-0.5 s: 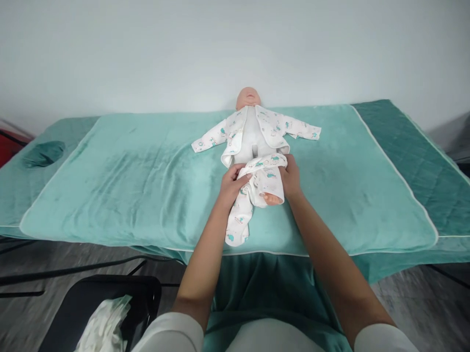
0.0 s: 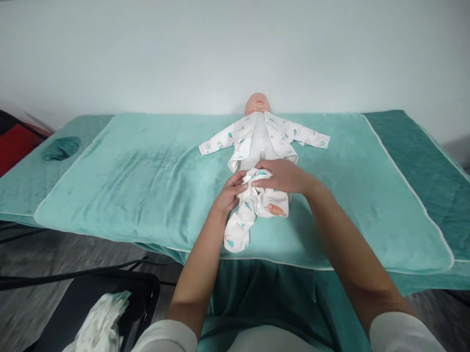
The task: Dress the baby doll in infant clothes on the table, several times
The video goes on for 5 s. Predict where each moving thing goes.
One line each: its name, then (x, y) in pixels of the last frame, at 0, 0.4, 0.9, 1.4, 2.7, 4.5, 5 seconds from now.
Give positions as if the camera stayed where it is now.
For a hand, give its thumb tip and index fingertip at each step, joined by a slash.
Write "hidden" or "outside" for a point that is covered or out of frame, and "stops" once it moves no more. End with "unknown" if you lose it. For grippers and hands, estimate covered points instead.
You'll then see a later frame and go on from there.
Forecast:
white patterned baby pants: (253, 201) (260, 197) (259, 197) (256, 191) (258, 192) (258, 194) (255, 197)
left hand: (247, 186)/(250, 175) (255, 184)/(256, 182) (245, 187)/(251, 185) (242, 184)/(249, 177) (245, 181)/(247, 179) (250, 187)/(251, 183) unknown
right hand: (256, 183)/(256, 178) (262, 174)/(266, 167) (257, 177)/(254, 168) (251, 166)/(257, 164) (256, 169)/(255, 164) (256, 181)/(252, 173) (259, 201)/(251, 194)

